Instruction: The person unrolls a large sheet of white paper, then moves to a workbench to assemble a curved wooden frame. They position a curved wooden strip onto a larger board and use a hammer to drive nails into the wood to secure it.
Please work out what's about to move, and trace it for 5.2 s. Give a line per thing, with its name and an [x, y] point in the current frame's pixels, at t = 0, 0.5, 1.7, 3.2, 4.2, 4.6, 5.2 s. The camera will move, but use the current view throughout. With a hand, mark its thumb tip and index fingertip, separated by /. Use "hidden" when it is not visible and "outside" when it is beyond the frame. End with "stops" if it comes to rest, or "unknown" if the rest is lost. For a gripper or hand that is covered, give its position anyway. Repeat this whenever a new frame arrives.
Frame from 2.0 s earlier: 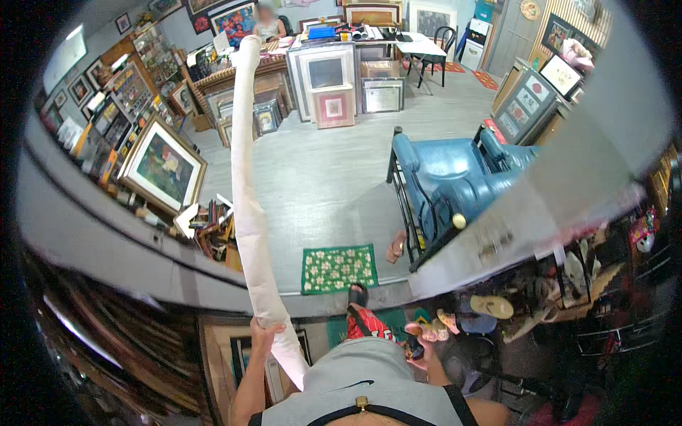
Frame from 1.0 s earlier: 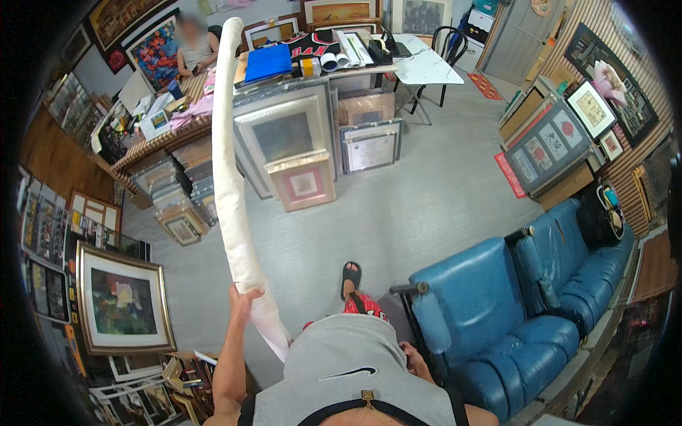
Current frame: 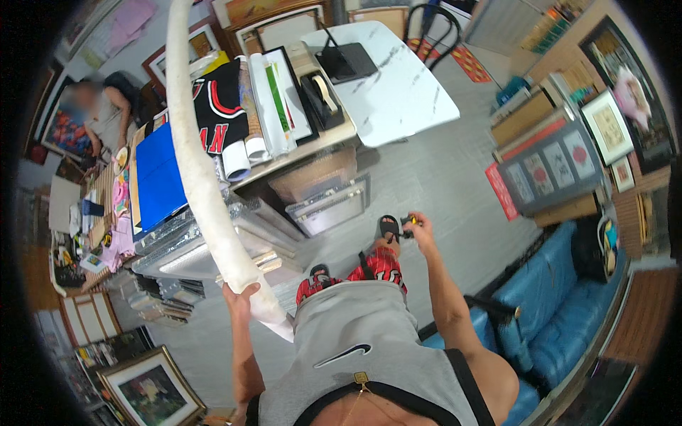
long off-white canvas roll: [205, 197] [275, 154] [319, 181] [255, 197] [255, 170] [210, 140] [180, 229]
yellow and black tape measure: [409, 224] [408, 119] [416, 109] stops
left hand: [256, 287]/[238, 273] [341, 227]/[312, 220] [341, 241]/[345, 245] [220, 252]/[227, 248] [248, 277]/[252, 273] [183, 207]/[151, 194] unknown
right hand: [405, 227]/[407, 215] [408, 122]/[406, 110] [284, 139]/[301, 115] [271, 143]/[265, 148] [281, 154]/[265, 150] [274, 184]/[233, 165] [303, 240]/[252, 233]

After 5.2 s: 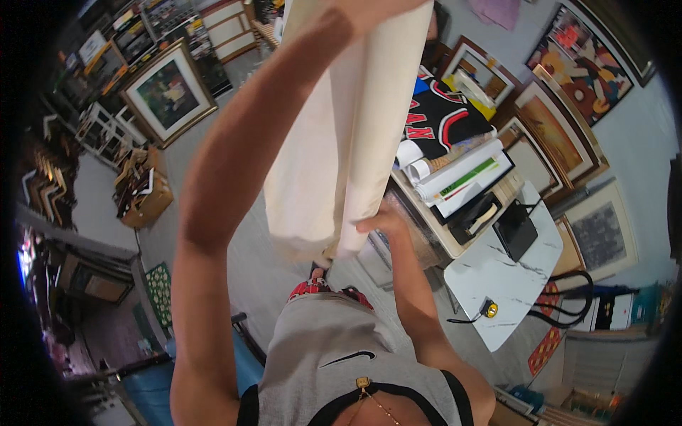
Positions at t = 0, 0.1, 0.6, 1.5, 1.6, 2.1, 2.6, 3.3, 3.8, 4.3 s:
long off-white canvas roll: [352, 117] [325, 122] [213, 137] [112, 140] [91, 136] [95, 142] [92, 137] [89, 129] [74, 141] [72, 139]
right hand: [354, 228]/[349, 182] [343, 240]/[340, 202] [311, 232]/[306, 204] [96, 77]/[110, 44] [108, 83]/[114, 54] [131, 112]/[124, 93] [147, 132]/[138, 114] [146, 137]/[143, 110] [149, 131]/[149, 107] [147, 132]/[148, 105]

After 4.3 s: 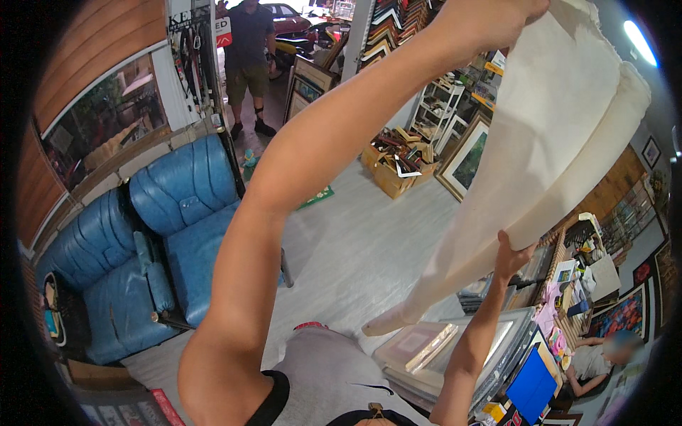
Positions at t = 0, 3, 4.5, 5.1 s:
long off-white canvas roll: [527, 176] [494, 198] [196, 260] [242, 226]
left hand: outside/[533, 26] [630, 125]/[609, 32] unknown
right hand: [503, 233]/[525, 227] [413, 300]/[424, 297] [344, 335]/[351, 319] [356, 321]/[364, 306]

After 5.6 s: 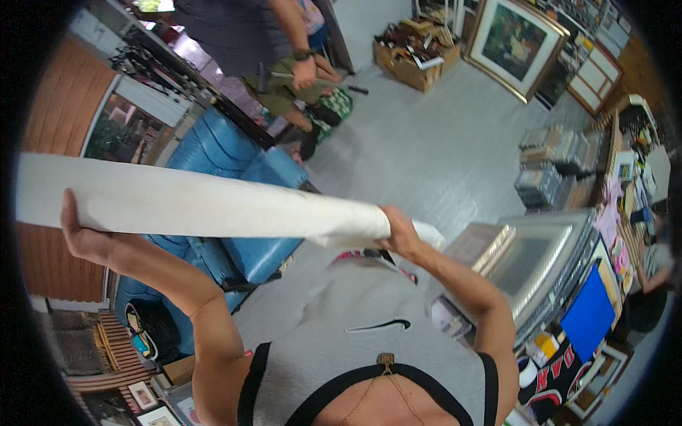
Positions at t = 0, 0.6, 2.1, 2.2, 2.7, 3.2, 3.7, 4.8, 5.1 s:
long off-white canvas roll: [218, 208] [216, 220] [390, 148] [417, 147] [506, 106] [524, 65] [542, 62] [608, 88] [596, 87]
left hand: [69, 194]/[71, 183] [62, 214]/[64, 206] [517, 178]/[532, 117] [576, 174]/[586, 112] [612, 75]/[600, 44] [563, 11]/outside [560, 8]/[556, 1] [629, 76]/[640, 87] [611, 80]/[624, 94]
right hand: [375, 238]/[374, 207] [368, 247]/[356, 208] [420, 270]/[435, 259] [427, 271]/[442, 262] [461, 246]/[475, 244] [502, 200]/[515, 206] [518, 177]/[530, 185] [482, 129]/[478, 133] [472, 128]/[468, 133]

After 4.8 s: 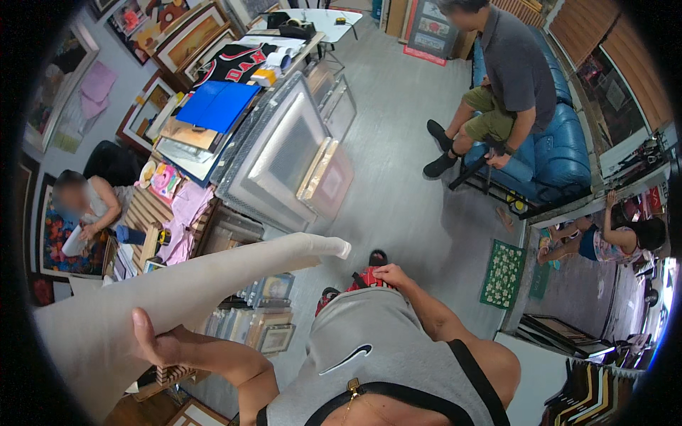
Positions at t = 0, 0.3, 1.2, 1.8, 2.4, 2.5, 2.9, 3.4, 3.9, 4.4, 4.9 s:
long off-white canvas roll: [197, 293] [240, 268] [338, 226] [349, 230] [352, 235] stops
left hand: [131, 307]/[110, 292] [196, 276]/[164, 260] [209, 256]/[198, 226] [222, 233]/[225, 206] [238, 236]/[241, 206] [240, 240]/[241, 209] [237, 241]/[238, 212] [245, 245]/[244, 213] stops
right hand: [373, 275]/[374, 274] [385, 273]/[386, 269] [398, 239]/[406, 216] [415, 249]/[423, 231] [421, 256]/[428, 240] stops

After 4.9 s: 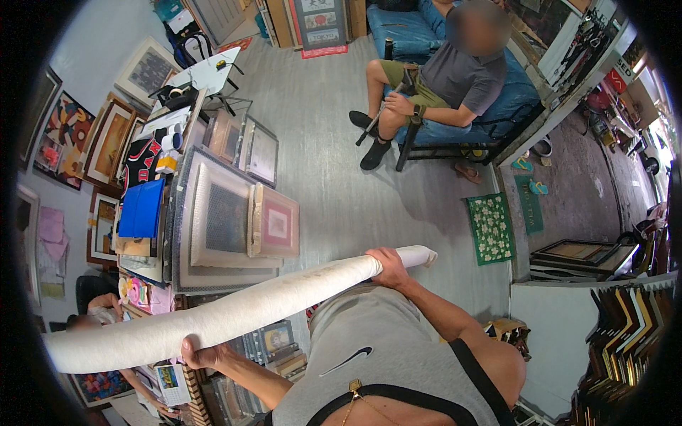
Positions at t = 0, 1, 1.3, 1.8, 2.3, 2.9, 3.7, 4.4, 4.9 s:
long off-white canvas roll: [269, 300] [266, 293] [266, 290] [280, 285] [304, 287] [310, 293] [315, 296] [309, 304] [278, 294]
left hand: [184, 343]/[175, 318] [185, 339]/[174, 310] [186, 341]/[172, 310] [196, 335]/[185, 301] [214, 312]/[220, 299] [222, 313]/[231, 302] [224, 306]/[233, 299] [226, 318]/[226, 301] [220, 298]/[226, 285]
right hand: [366, 272]/[368, 255] [368, 270]/[368, 254] [370, 269]/[370, 253] [370, 277]/[368, 261] [392, 275]/[387, 262] [398, 286]/[382, 269] [407, 294]/[399, 278] [421, 296]/[409, 277] [427, 290]/[416, 275]

